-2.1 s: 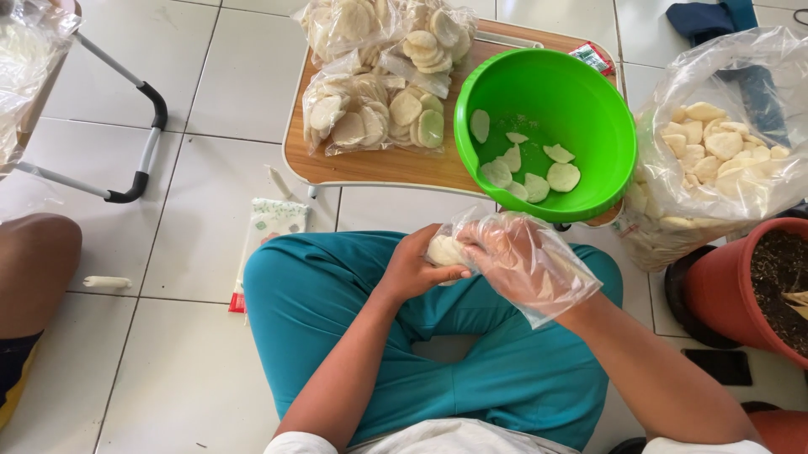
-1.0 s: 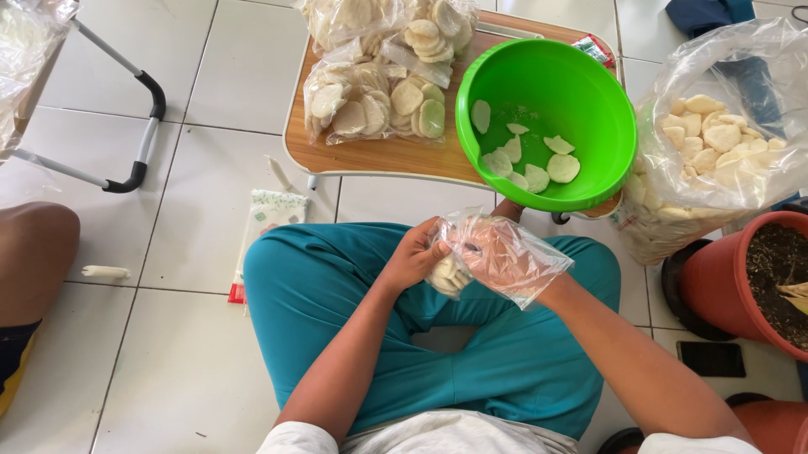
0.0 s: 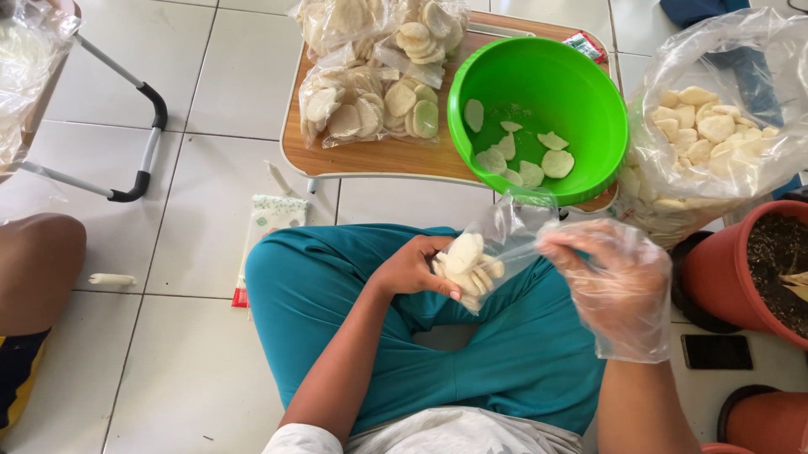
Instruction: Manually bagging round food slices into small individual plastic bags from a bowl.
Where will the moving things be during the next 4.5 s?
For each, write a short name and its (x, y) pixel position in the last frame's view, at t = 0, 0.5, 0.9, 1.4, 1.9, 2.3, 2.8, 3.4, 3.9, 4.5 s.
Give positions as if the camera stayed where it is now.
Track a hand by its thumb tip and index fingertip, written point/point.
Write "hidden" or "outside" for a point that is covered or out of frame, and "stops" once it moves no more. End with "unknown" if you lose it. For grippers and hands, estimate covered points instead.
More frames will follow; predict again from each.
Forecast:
small clear plastic bag of slices: (477, 259) (500, 267) (519, 261) (501, 253) (421, 219) (419, 220) (419, 219) (429, 225) (435, 234) (440, 249)
oval white food slice: (473, 115) (473, 115) (473, 115) (473, 115) (473, 115) (473, 115) (483, 113) (459, 161) (448, 215) hidden
left hand: (457, 301)/(475, 263) (494, 323)/(498, 256) (494, 317)/(488, 280) (495, 296)/(491, 250) (444, 254)/(421, 210) (443, 250)/(422, 214) (442, 249)/(424, 217) (443, 257)/(430, 217) (449, 269)/(438, 222) (443, 276)/(441, 230)
right hand: (538, 248)/(550, 236) (507, 249)/(521, 256) (585, 235)/(578, 226) (561, 216)/(554, 204) (535, 129)/(539, 119) (496, 119)/(500, 104) (480, 113)/(494, 119) (467, 161)/(462, 148) (445, 214)/(443, 206) (457, 227)/(461, 225)

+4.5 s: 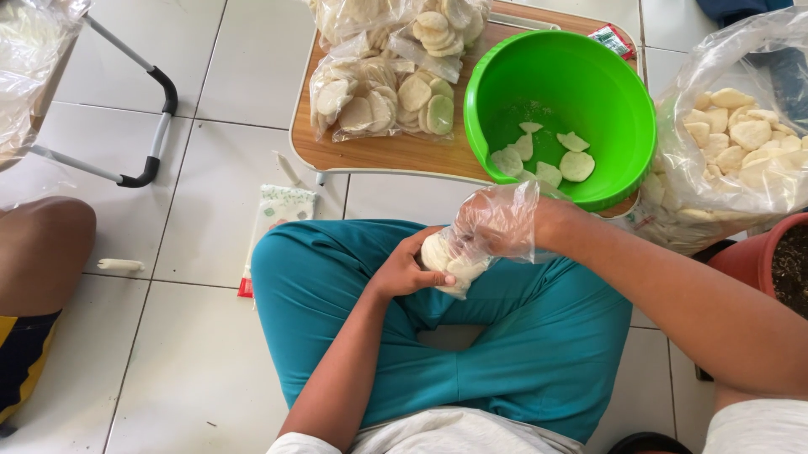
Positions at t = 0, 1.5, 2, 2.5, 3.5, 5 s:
small clear plastic bag of slices: (456, 259) (444, 255) (454, 250) (464, 239) (456, 242) (414, 228)
left hand: (457, 286)/(457, 237) (455, 282)/(450, 238) (458, 287)/(451, 236) (460, 282)/(456, 237) (423, 259)/(442, 222) (369, 229)/(418, 218)
right hand: (475, 238)/(480, 235) (476, 242)/(461, 233) (490, 254)/(485, 241) (507, 247)/(489, 237) (567, 195)/(565, 189) (543, 170)/(559, 166)

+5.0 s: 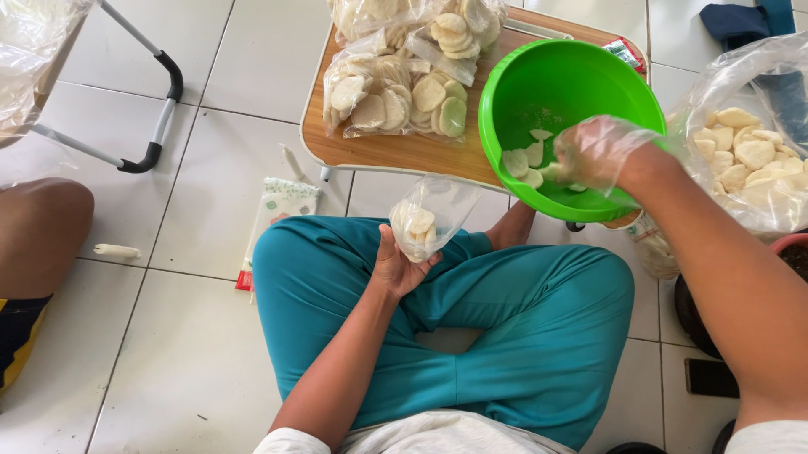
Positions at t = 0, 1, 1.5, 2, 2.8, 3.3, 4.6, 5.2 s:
small clear plastic bag of slices: (422, 223) (432, 228) (433, 227) (433, 225) (441, 224) (430, 228) (429, 248) (455, 227)
round white food slice: (554, 172) (468, 227) (454, 229) hidden hidden hidden hidden hidden
round white food slice: (580, 172) (580, 172) (580, 172) (580, 172) (580, 172) (580, 172) hidden (479, 206)
left hand: (376, 221)/(425, 213) (404, 232)/(409, 201) (410, 229)/(412, 201) (401, 224)/(412, 205) (411, 221)/(421, 201) (392, 215)/(430, 206) (419, 205)/(445, 209) (422, 202)/(450, 208)
right hand: (555, 170)/(570, 167) (496, 226)/(483, 215) (471, 225)/(468, 221) (479, 229)/(454, 211) (497, 246)/(484, 232) (581, 156)/(593, 130) (584, 151)/(587, 162) (501, 216)/(484, 196)

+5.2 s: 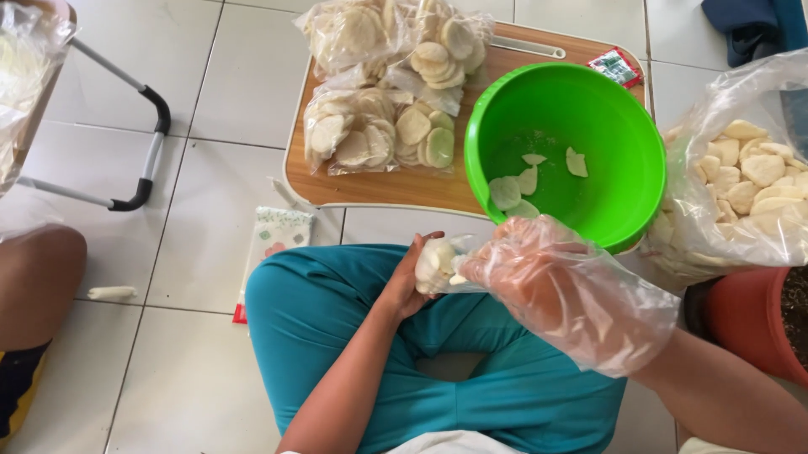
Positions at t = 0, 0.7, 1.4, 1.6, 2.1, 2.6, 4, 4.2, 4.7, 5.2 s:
small clear plastic bag of slices: (444, 265) (435, 274) (438, 291) (448, 286) (447, 280) (440, 292) (451, 267) (450, 270) (444, 287) (441, 308)
round white food slice: (462, 266) (450, 277) hidden hidden hidden hidden hidden hidden hidden hidden
round white food slice: (505, 192) (505, 192) (505, 192) (505, 192) (505, 192) (505, 192) (564, 123) (538, 174) (458, 277) (439, 292)
left hand: (412, 231)/(443, 231) (419, 236)/(446, 245) (428, 243)/(450, 280) (418, 245)/(457, 266) (453, 312)/(452, 261) (455, 332)/(456, 278) (455, 306)/(450, 262) (454, 304)/(450, 260) (458, 320)/(450, 266) (446, 329)/(455, 289)
right hand: (487, 274)/(467, 255) (471, 304)/(461, 275) (471, 308)/(448, 269) (499, 297)/(477, 257) (485, 289)/(470, 259) (468, 296)/(459, 283) (581, 131)/(592, 98) (558, 175)/(555, 154) (478, 270)/(473, 255) (462, 268)/(455, 257)

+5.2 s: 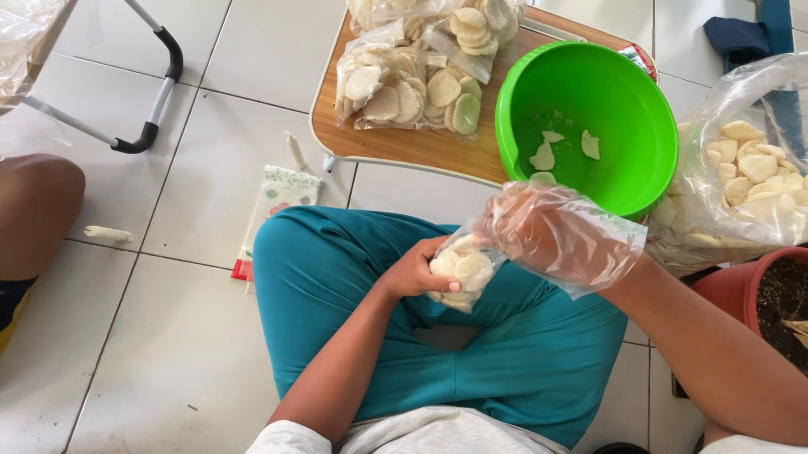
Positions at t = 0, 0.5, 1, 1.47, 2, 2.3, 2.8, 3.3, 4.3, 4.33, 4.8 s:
small clear plastic bag of slices: (462, 269) (463, 285) (468, 283) (461, 265) (458, 269) (465, 252) (455, 240) (444, 227) (459, 241) (458, 242) (461, 249)
round white food slice: (543, 179) (543, 179) (543, 179) (543, 179) (543, 179) (543, 179) (543, 179) (542, 178) (481, 246) (479, 244) (468, 236)
left hand: (462, 293)/(472, 257) (459, 303)/(475, 273) (463, 297)/(477, 276) (457, 262)/(472, 244) (452, 255)/(470, 239) (463, 291)/(468, 216) (470, 276)/(466, 219) (463, 256)/(444, 200) (462, 263)/(452, 203) (462, 263)/(451, 203) (468, 264)/(468, 218)
right hand: (491, 227)/(484, 216) (490, 242)/(480, 234) (499, 253)/(488, 249) (481, 280)/(473, 243) (488, 252)/(469, 242) (486, 268)/(476, 259) (583, 168)/(587, 137) (539, 180)/(556, 167) (493, 247)/(488, 241) (493, 247)/(487, 240) (499, 252)/(486, 236)

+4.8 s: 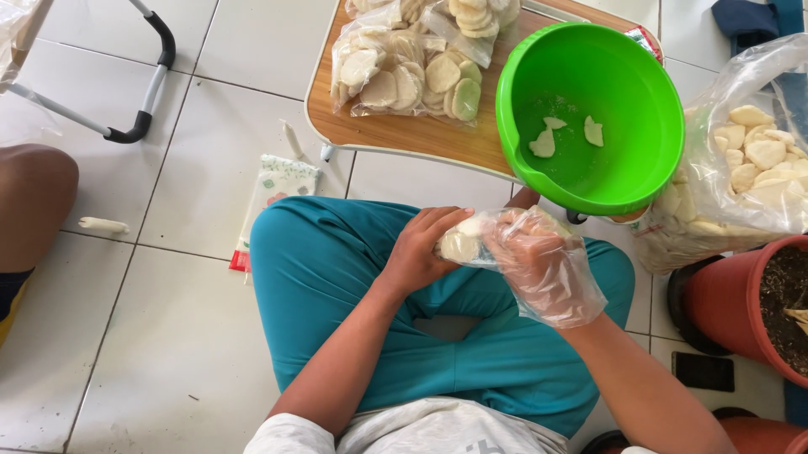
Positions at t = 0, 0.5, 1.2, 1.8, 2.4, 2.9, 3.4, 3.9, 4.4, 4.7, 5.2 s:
small clear plastic bag of slices: (465, 241) (461, 243) (471, 243) (465, 234) (454, 228) (456, 222) (460, 223) (475, 241) (467, 244) (467, 238) (459, 233)
broken white food slice: (543, 144) (543, 144) (543, 144) (543, 144) (543, 144) (564, 144) (596, 104) (515, 233) hidden hidden hidden
left hand: (472, 256)/(472, 210) (473, 266)/(471, 205) (478, 280)/(474, 215) (477, 273)/(469, 207) (467, 261)/(456, 203) (472, 258)/(454, 194) (470, 257)/(453, 185) (481, 282)/(479, 215) (476, 277)/(474, 221) (472, 265)/(468, 214) (468, 272)/(468, 208)
right hand: (504, 244)/(491, 228) (507, 252)/(500, 224) (507, 254)/(509, 240) (489, 234)/(507, 230) (586, 132)/(590, 101) (547, 149)/(556, 139) (605, 102)/(604, 103) (537, 229)/(518, 218) (524, 246)/(509, 234) (512, 268)/(501, 241) (626, 126)/(628, 102)

